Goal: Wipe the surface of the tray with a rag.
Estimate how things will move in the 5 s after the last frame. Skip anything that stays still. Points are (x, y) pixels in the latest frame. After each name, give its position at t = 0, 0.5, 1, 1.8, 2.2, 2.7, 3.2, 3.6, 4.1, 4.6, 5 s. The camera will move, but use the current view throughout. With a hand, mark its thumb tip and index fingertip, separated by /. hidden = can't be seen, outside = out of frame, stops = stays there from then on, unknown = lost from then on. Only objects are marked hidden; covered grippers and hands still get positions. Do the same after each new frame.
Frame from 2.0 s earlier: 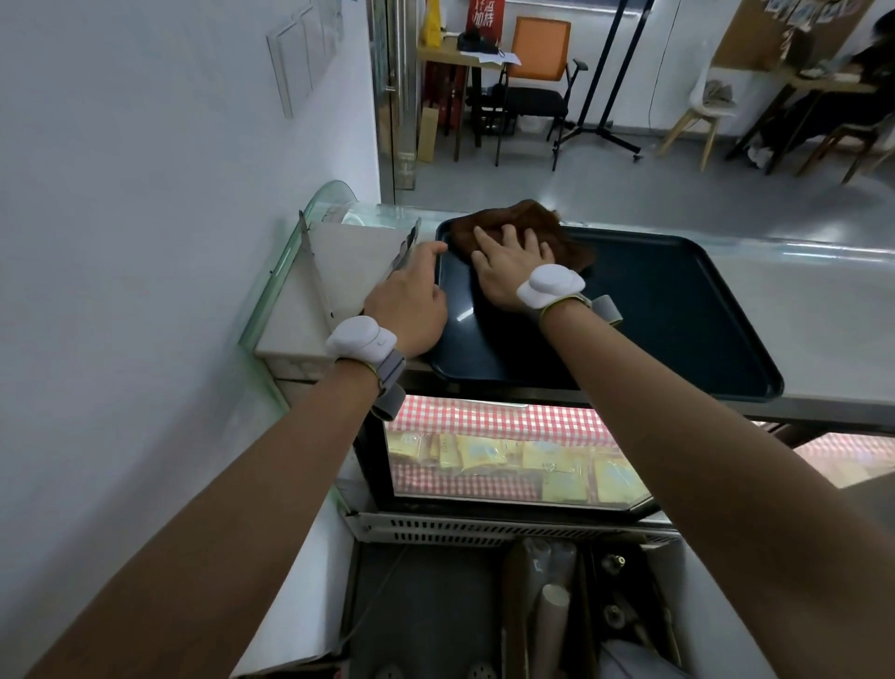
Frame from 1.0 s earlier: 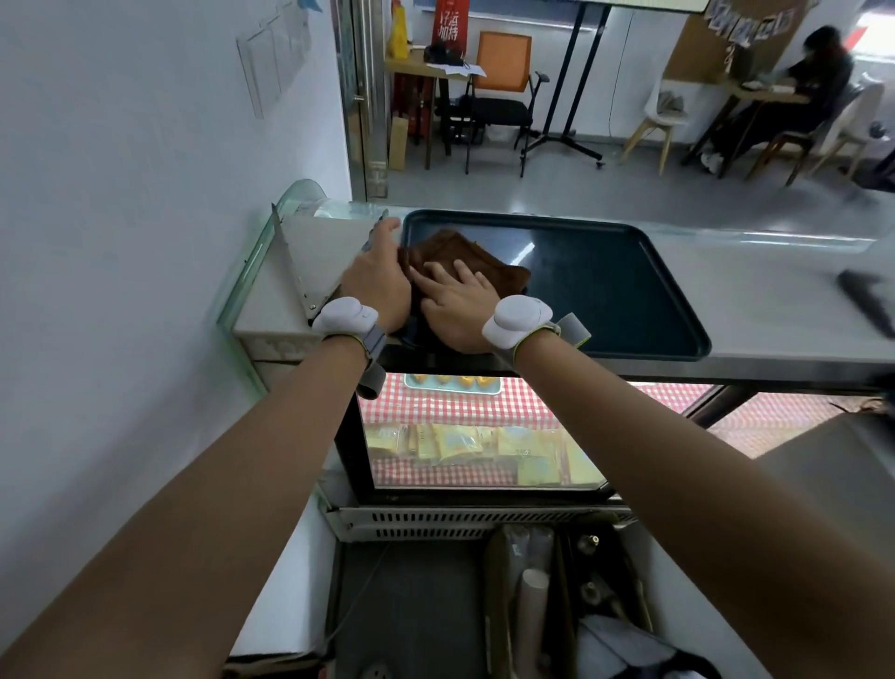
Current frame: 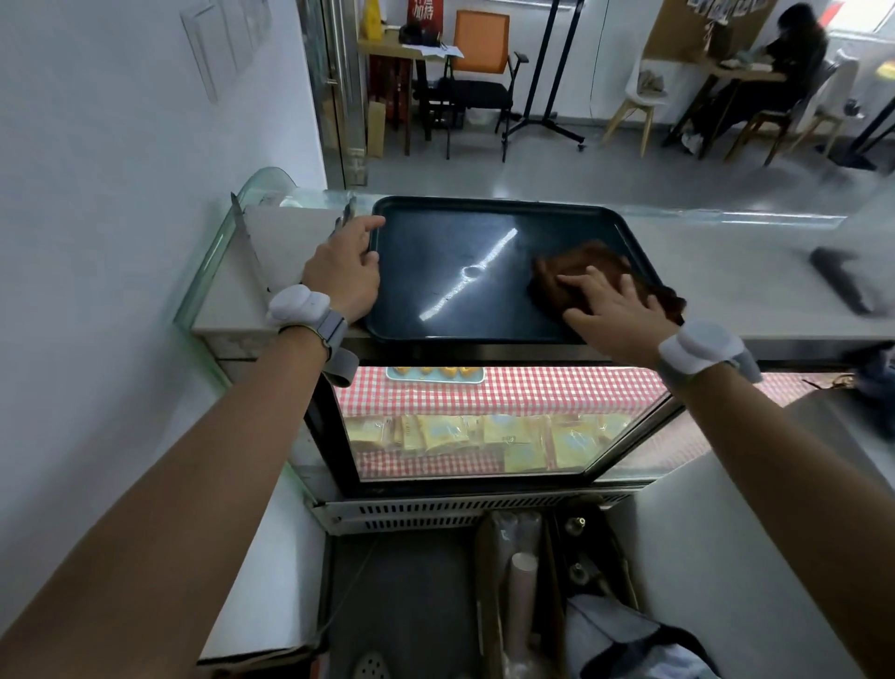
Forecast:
brown rag: (598, 277) (599, 246) (581, 209) (420, 205) (424, 222) (432, 265) (492, 271) (615, 270) (584, 218) (530, 203) (414, 202)
left hand: (371, 254)/(380, 218) (371, 250)/(390, 216) (371, 250)/(396, 228) (371, 244)/(374, 203) (367, 247)/(376, 210) (368, 248)/(376, 222) (368, 254)/(376, 218) (372, 257)/(378, 214) (369, 258)/(383, 234) (368, 255)/(381, 226) (369, 248)/(381, 215)
right hand: (568, 315)/(560, 277) (568, 276)/(571, 246) (546, 235)/(549, 214) (383, 241)/(384, 212) (383, 257)/(382, 226) (390, 307)/(387, 277) (484, 326)/(468, 296) (591, 313)/(592, 283) (552, 247)/(563, 223) (511, 237)/(508, 210) (378, 242)/(377, 211)

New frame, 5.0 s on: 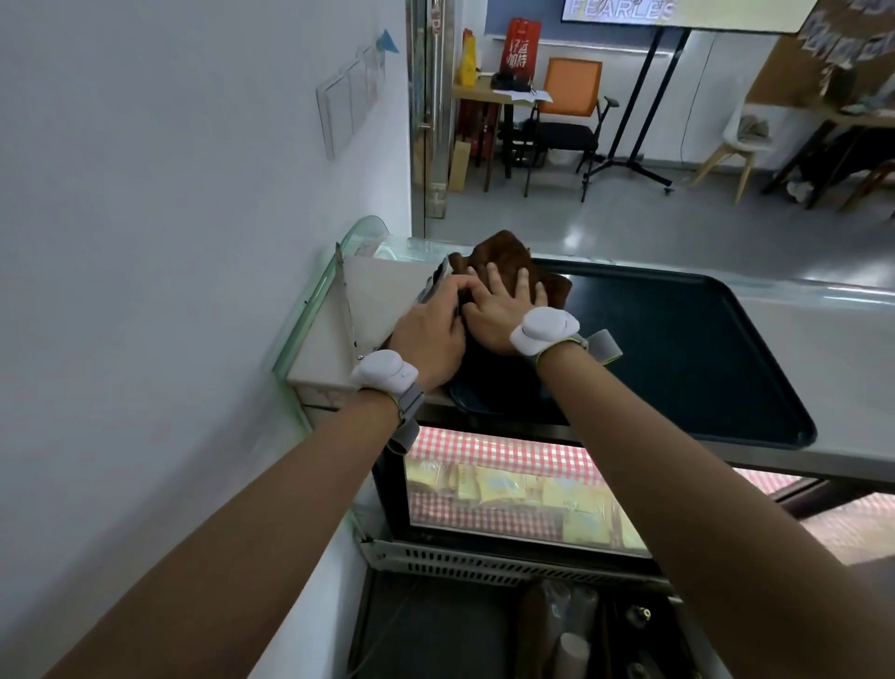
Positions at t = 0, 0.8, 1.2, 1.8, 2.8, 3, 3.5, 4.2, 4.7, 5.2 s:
brown rag: (508, 265) (523, 338) (556, 345) (733, 350) (689, 281) (636, 275) (507, 263) (519, 296) (529, 347) (586, 347)
left hand: (460, 311)/(476, 280) (458, 314)/(469, 276) (460, 317)/(474, 282) (457, 316)/(477, 298) (457, 317)/(482, 302) (458, 317)/(479, 289) (455, 309)/(476, 286) stops
right hand: (467, 303)/(468, 270) (489, 385)/(477, 342) (530, 394)/(515, 349) (692, 388)/(693, 344) (639, 304)/(647, 282) (597, 304)/(604, 278) (457, 292)/(470, 264) (484, 341)/(477, 302) (505, 395)/(484, 354) (572, 398)/(548, 349)

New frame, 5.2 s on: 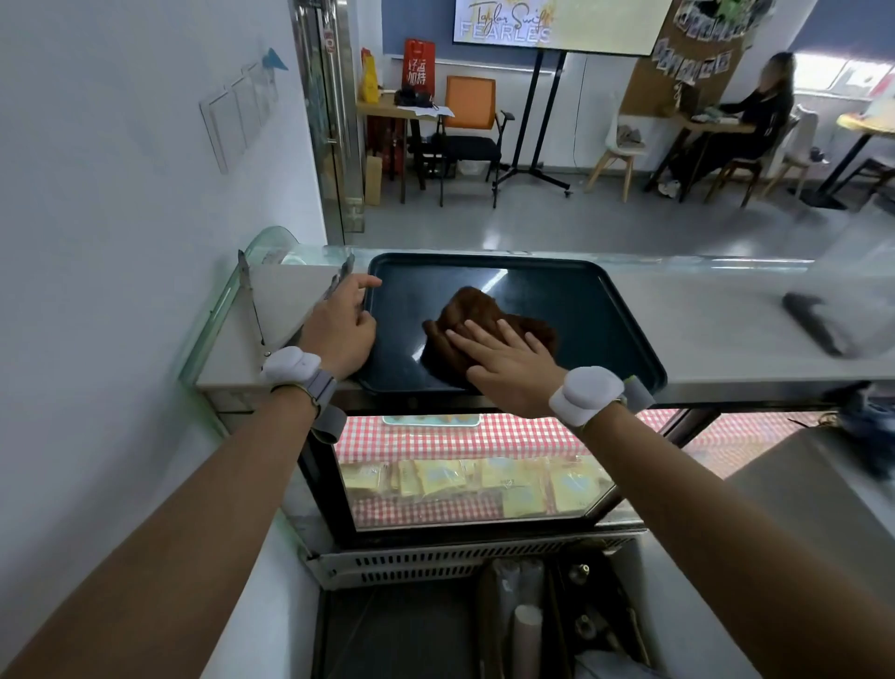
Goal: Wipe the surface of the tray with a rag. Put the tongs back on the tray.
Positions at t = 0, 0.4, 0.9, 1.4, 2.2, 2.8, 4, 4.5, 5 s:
brown rag: (480, 321) (562, 299) (524, 297) (548, 282) (574, 230) (643, 272) (728, 275) (537, 304) (537, 304)
left hand: (362, 313)/(374, 281) (360, 314)/(375, 284) (357, 314)/(375, 282) (358, 312)/(371, 288) (545, 312)/(527, 289) (575, 308)/(547, 275) (658, 347)/(662, 322) (581, 320)/(581, 302) (403, 294)/(409, 284)
right hand: (473, 366)/(449, 327) (570, 350)/(556, 314) (550, 348)/(555, 312) (565, 335)/(552, 314) (571, 266)/(555, 267) (632, 295)/(629, 285) (667, 317)/(666, 293) (593, 300)/(587, 279) (458, 309)/(416, 284)

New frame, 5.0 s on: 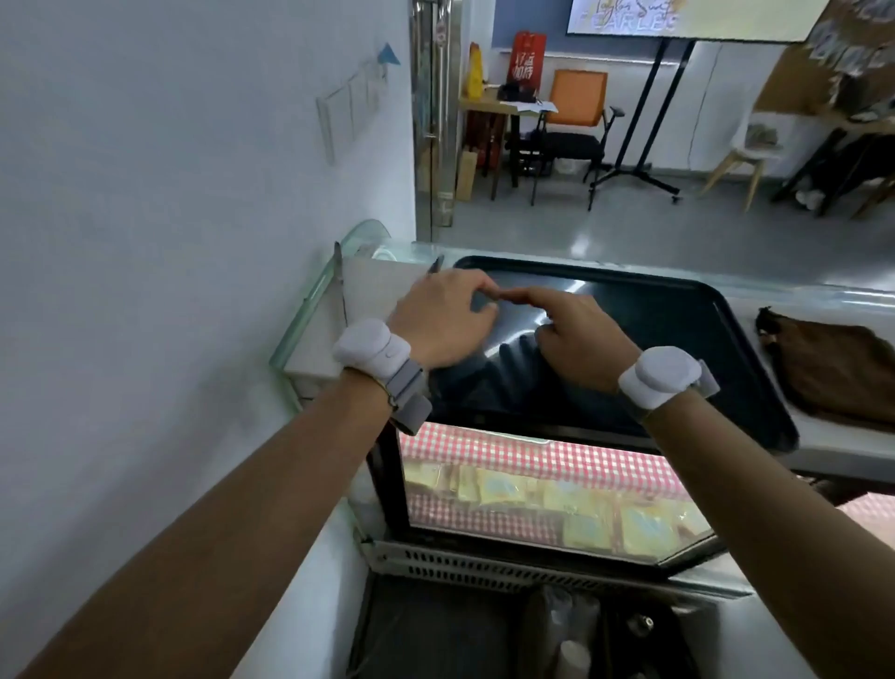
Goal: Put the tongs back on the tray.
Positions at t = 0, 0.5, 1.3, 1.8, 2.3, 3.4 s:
metal tongs: (434, 267) (434, 267) (341, 327) (397, 318) (514, 328) (673, 359)
left hand: (492, 303)/(499, 293) (340, 310)/(354, 305) (352, 304)/(337, 320) (396, 288)/(398, 260) (507, 307)/(506, 269) (681, 386)/(677, 335)
right hand: (549, 326)/(506, 294) (366, 309)/(360, 288) (386, 293)/(397, 308) (433, 278)/(443, 293) (532, 292)/(539, 304) (703, 349)/(694, 354)

